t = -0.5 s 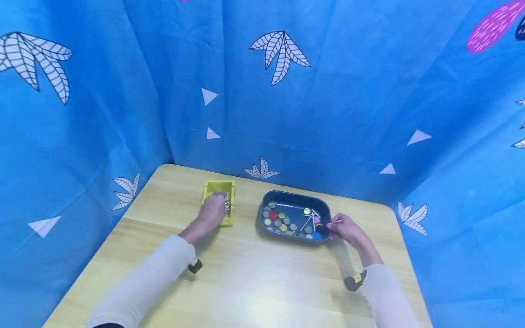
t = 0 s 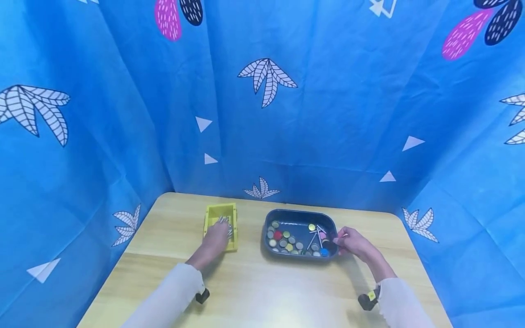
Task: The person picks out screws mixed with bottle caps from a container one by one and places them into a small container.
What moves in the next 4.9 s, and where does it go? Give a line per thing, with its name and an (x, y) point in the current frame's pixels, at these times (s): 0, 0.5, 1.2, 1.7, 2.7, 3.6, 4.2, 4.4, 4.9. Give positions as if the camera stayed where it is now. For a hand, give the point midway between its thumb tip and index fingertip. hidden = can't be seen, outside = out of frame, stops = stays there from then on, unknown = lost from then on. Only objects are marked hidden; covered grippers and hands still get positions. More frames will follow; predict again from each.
left hand: (223, 233) (222, 234) (227, 222) (254, 211) (303, 226) (308, 240) stops

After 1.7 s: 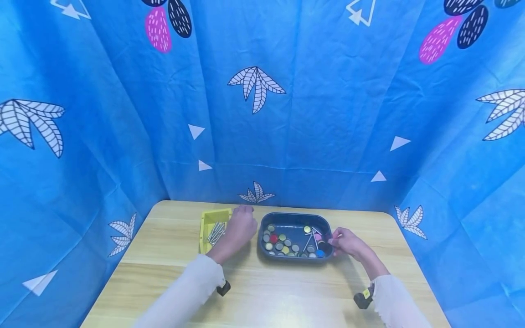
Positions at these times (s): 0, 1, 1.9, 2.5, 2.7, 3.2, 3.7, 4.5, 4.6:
silver screw: (308, 243) (308, 243) hidden hidden hidden hidden (308, 233) (299, 224) (297, 223)
left hand: (249, 215) (297, 227) (304, 241) (305, 241) (305, 240) (303, 240) (305, 235) (293, 227) (291, 226)

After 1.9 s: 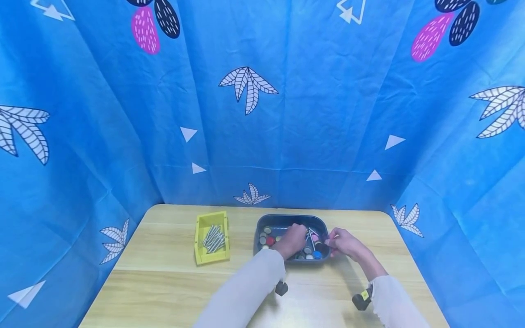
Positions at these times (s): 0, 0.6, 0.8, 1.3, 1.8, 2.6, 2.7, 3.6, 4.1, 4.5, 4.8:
silver screw: hidden hidden hidden hidden (305, 234) (295, 225) (293, 225) (249, 220) (228, 224) hidden hidden
left hand: (300, 243) (302, 242) (301, 242) (299, 242) (301, 237) (289, 229) (287, 228) (245, 222) (223, 226) (214, 233) (210, 239)

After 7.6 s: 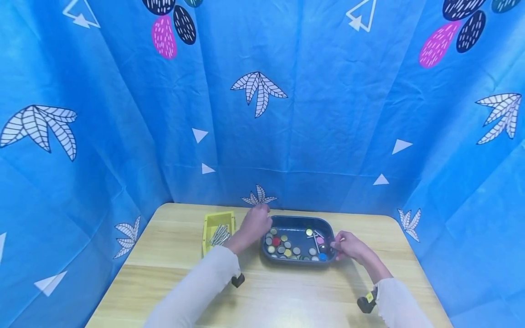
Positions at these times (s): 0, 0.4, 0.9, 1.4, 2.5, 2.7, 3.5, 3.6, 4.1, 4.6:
silver screw: (316, 243) (316, 243) (316, 243) (316, 243) (317, 246) (316, 242) (313, 229) (313, 228) (303, 223) (298, 221)
left hand: (266, 215) (284, 219) (297, 224) (305, 236) (312, 241) (310, 241) (310, 235) (310, 233) (299, 228) (293, 223)

